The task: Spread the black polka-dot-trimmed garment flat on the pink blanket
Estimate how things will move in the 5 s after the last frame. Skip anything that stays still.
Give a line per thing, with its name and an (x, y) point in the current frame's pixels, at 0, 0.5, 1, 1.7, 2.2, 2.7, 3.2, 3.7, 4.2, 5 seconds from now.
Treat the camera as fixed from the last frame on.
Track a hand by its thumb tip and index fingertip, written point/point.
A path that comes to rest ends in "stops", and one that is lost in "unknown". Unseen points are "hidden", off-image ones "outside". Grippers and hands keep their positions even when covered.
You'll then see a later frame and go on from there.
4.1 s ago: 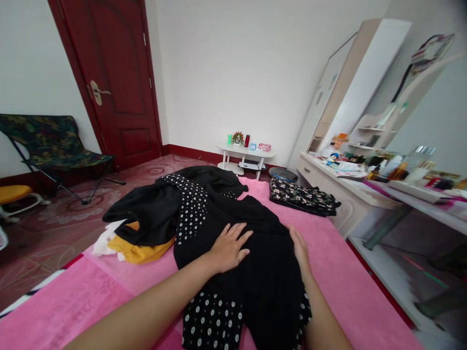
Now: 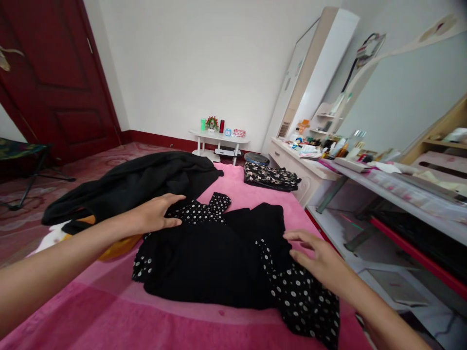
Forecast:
black top with polka-dot sleeves: (226, 261) (222, 263) (238, 291) (239, 269) (253, 279) (246, 278) (242, 211) (242, 203) (242, 222) (241, 225)
left hand: (182, 220)/(188, 201) (197, 240)/(202, 241) (206, 229)/(209, 218) (172, 218)/(174, 217) (196, 314)/(208, 306) (190, 176)/(183, 182) (205, 240)/(211, 228) (198, 215)/(206, 207) (195, 212)/(193, 211) (166, 244)/(190, 221)
right hand: (292, 251)/(284, 238) (247, 265)/(240, 247) (330, 334)/(305, 323) (309, 283)/(299, 276) (335, 293)/(331, 283) (341, 203)/(340, 198) (283, 266)/(272, 252) (286, 233)/(276, 230) (287, 232)/(281, 227) (287, 293)/(259, 265)

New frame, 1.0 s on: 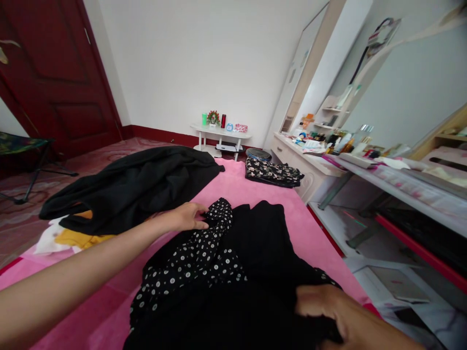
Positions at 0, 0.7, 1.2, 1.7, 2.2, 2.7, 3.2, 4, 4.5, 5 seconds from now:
black top with polka-dot sleeves: (237, 287) (239, 266) (253, 277) (245, 276) (243, 207) (243, 198) (242, 218) (242, 221) (228, 235) (227, 265)
left hand: (205, 225)/(209, 213) (171, 214)/(173, 212) (193, 311)/(206, 302) (188, 170)/(181, 177) (205, 235)/(210, 224) (197, 210)/(205, 202) (194, 208)/(193, 207) (165, 239)/(189, 216) (127, 236)/(161, 240) (110, 320)/(121, 343)
right hand: (331, 334)/(305, 322) (310, 281)/(300, 273) (339, 293)/(334, 283) (347, 200)/(346, 194) (284, 263)/(273, 249) (287, 230)/(277, 227) (288, 228)/(282, 224) (287, 289)/(259, 261) (337, 268)/(317, 262) outside

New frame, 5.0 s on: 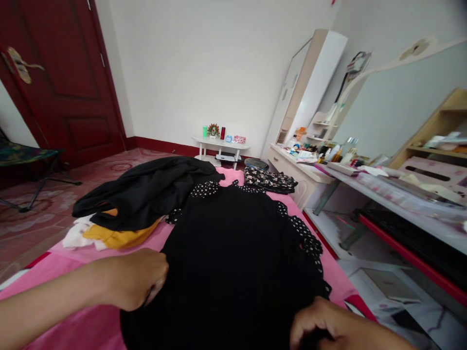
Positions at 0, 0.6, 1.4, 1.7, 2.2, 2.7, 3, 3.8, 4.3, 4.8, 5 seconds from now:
black top with polka-dot sleeves: (230, 258) (242, 244) (239, 231) (240, 233) (233, 235) (221, 236) (222, 235) (229, 246) (233, 223) stops
left hand: (137, 295)/(145, 315) (232, 215)/(233, 204) (216, 177)/(216, 175) (216, 185)/(216, 183) (225, 196)/(220, 189) (204, 195)/(210, 195) (203, 193)/(198, 188) (232, 211)/(234, 198) (188, 142)/(185, 143) (203, 162)/(206, 155) (240, 198)/(243, 196)
right hand: outside (275, 207)/(278, 198) (289, 191)/(290, 192) (282, 200)/(285, 200) (254, 198)/(266, 190) (236, 210)/(236, 205) (238, 210)/(236, 206) (262, 202)/(258, 200) (262, 202)/(257, 201) (232, 211)/(229, 206) (230, 214)/(227, 211)

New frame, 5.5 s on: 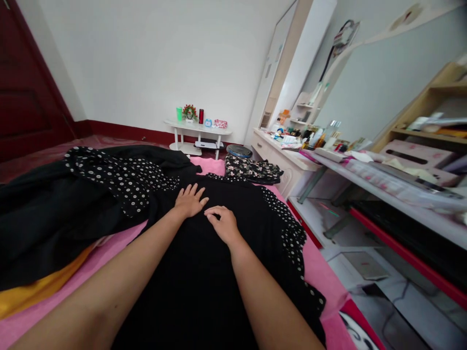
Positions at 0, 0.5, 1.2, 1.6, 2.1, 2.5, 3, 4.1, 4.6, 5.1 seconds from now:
black top with polka-dot sleeves: (208, 248) (208, 248) (217, 277) (214, 267) (218, 250) (221, 242) (221, 235) (222, 248) (220, 259) (216, 270)
left hand: (208, 198)/(204, 188) (201, 206)/(199, 199) (199, 207)/(199, 199) (200, 206)/(199, 199) (198, 194)/(196, 182) (208, 189)/(199, 172) (198, 174)/(195, 167) (190, 252)/(194, 228) outside outside
right hand: (210, 214)/(204, 214) (260, 242)/(254, 238) (398, 275)/(400, 267) (306, 330)/(296, 308) (269, 209)/(281, 203) (264, 200)/(277, 191) (267, 179)/(270, 173) (269, 264)/(264, 242) outside outside

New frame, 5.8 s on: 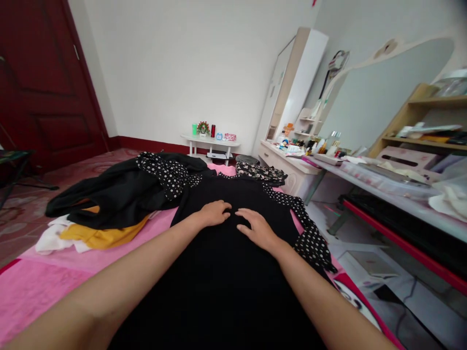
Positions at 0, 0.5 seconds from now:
left hand: (228, 214)/(232, 208) (239, 197)/(236, 191)
right hand: (241, 227)/(237, 215) (243, 198)/(244, 194)

